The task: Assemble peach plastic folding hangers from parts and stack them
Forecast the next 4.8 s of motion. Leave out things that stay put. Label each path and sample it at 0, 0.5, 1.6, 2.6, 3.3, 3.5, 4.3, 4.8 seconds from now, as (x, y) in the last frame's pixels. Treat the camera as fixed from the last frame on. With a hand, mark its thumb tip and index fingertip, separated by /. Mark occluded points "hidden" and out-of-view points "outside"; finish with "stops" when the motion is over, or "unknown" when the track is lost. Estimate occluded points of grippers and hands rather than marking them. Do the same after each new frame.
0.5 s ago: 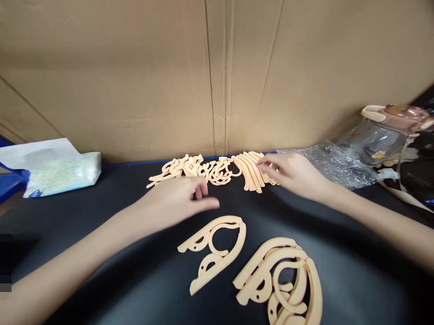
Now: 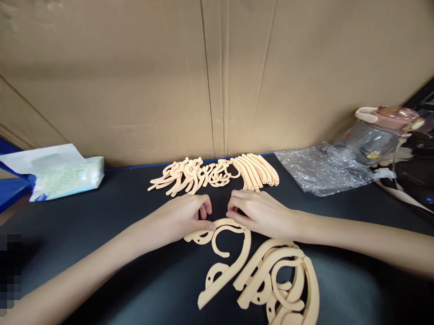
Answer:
peach folding hanger: (224, 248) (235, 211) (280, 190) (222, 157) (226, 166) (224, 167) (211, 191) (205, 176)
left hand: (217, 224)/(209, 219) (218, 201)/(204, 205) (236, 160)/(235, 176) (225, 157)/(217, 172) (227, 166)/(229, 170) (225, 166)/(218, 174) (233, 184)/(215, 193) (221, 167)/(206, 180)
right hand: (228, 213)/(232, 214) (233, 188)/(234, 191) (251, 151)/(247, 151) (238, 146)/(235, 145) (235, 163)/(239, 164) (237, 160)/(237, 161) (249, 143)/(253, 155) (246, 151)/(243, 151)

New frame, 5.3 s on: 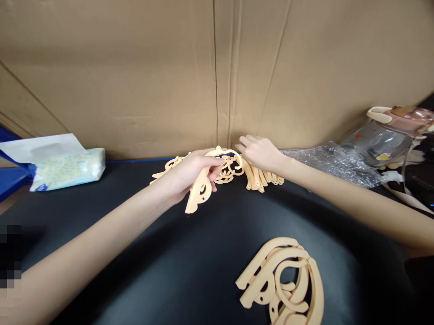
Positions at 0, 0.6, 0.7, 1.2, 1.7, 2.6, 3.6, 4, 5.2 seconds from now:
peach folding hanger: (209, 173) (207, 168) (209, 168) (217, 160) (222, 152) (255, 172) (238, 129) (239, 155) hidden
left hand: (227, 161)/(212, 176) (224, 155)/(232, 147) (227, 154)/(234, 148) (226, 129)/(233, 150) (224, 132)/(237, 133) (239, 159)/(238, 179) (227, 134)/(228, 152) (241, 145)/(234, 165) (252, 261)/(245, 265)
right hand: (246, 150)/(242, 152) (256, 159)/(263, 166) (248, 147)/(254, 160) (236, 146)/(226, 149) (232, 155)/(231, 168) (249, 158)/(242, 159) (269, 122)/(274, 120) (253, 150)/(249, 158) (250, 149)/(263, 163)

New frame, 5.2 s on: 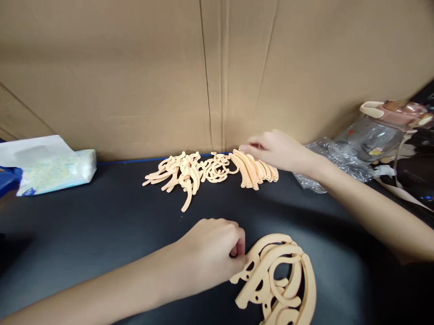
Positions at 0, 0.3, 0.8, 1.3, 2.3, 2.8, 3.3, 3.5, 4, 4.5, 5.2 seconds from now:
peach folding hanger: (269, 251) (270, 252) (260, 216) (260, 183) (220, 146) (214, 173) (201, 193) (211, 179) (215, 160) (237, 133) (291, 154)
left hand: (245, 260)/(238, 264) (241, 260)/(236, 256) (226, 178)/(223, 166) (226, 151)/(221, 169) (188, 119)/(208, 151) (232, 170)/(223, 179) (233, 182)/(214, 185) (233, 161)/(215, 174) (210, 144)/(220, 142) (206, 132)/(209, 149) (217, 151)/(213, 168)
right hand: (242, 148)/(256, 161) (267, 253)/(272, 243) (242, 196)/(247, 197) (246, 151)/(243, 149) (261, 111)/(261, 115) (232, 158)/(230, 161) (251, 138)/(248, 141) (256, 143)/(253, 147) (234, 141)/(237, 153) (240, 127)/(238, 126) (263, 108)/(262, 124)

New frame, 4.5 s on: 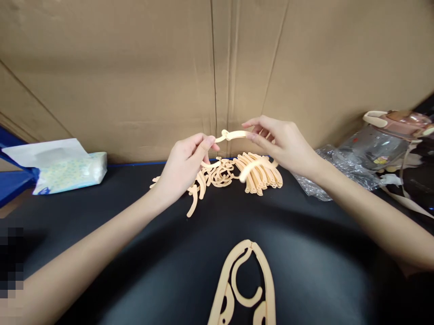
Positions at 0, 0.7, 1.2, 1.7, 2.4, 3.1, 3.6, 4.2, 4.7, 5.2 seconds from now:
peach folding hanger: (244, 140) (295, 160) (233, 139) (231, 159) hidden hidden hidden hidden hidden hidden
peach folding hanger: (245, 279) (245, 279) (245, 279) (245, 279) (245, 279) (245, 280) (244, 200) (255, 176) (263, 216) (257, 187)
left hand: (215, 138)/(217, 154) (224, 155)/(219, 172) (228, 149)/(222, 159) (234, 154)/(228, 170) (198, 160)/(192, 160) (236, 269)/(215, 263) (231, 190)/(222, 188) (203, 142)/(205, 147) (233, 167)/(225, 177) (197, 157)/(189, 158)
right hand: (247, 134)/(244, 133) (269, 116)/(267, 131) (263, 131)/(262, 129) (245, 156)/(240, 161) (257, 152)/(259, 153) (255, 146)/(256, 148) (233, 196)/(240, 198) (242, 178)/(243, 183) (238, 168)/(239, 174) (244, 143)/(244, 150)

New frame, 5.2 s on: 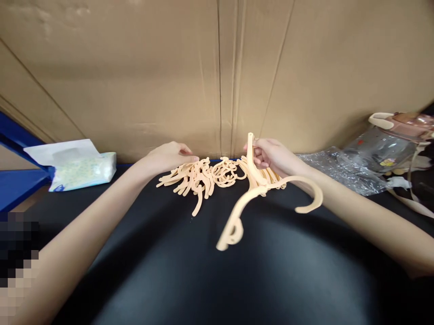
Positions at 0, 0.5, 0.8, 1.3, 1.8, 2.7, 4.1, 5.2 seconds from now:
peach folding hanger: (261, 188) (230, 167) (226, 183) (221, 195) (219, 191) (249, 143) (236, 142) hidden
left hand: (203, 157)/(195, 158) (240, 170)/(226, 177) (243, 180)/(225, 185) (257, 179)/(236, 191) (256, 164)/(230, 180) (232, 149)/(233, 156) (230, 147)/(226, 161) (209, 158)/(206, 168)
right hand: (249, 144)/(248, 151) (248, 157)/(253, 159) (245, 174)/(240, 178) (274, 143)/(276, 149) (268, 156)/(273, 164) (253, 136)/(256, 148) (261, 137)/(264, 135) (244, 154)/(246, 160)

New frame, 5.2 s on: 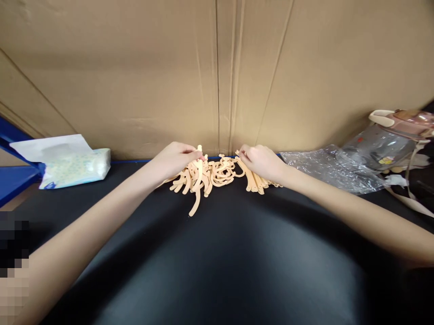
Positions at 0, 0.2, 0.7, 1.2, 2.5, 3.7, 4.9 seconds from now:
left hand: (206, 156)/(203, 165) (199, 160)/(194, 163) (223, 202)/(221, 200) (189, 211)/(190, 209) (236, 251)/(234, 215) (229, 245)/(235, 216) unknown
right hand: (242, 151)/(245, 157) (239, 154)/(241, 158) (245, 161)/(254, 163) (250, 227)/(247, 226) (248, 245)/(236, 209) (249, 244)/(238, 215) (248, 244)/(239, 212)

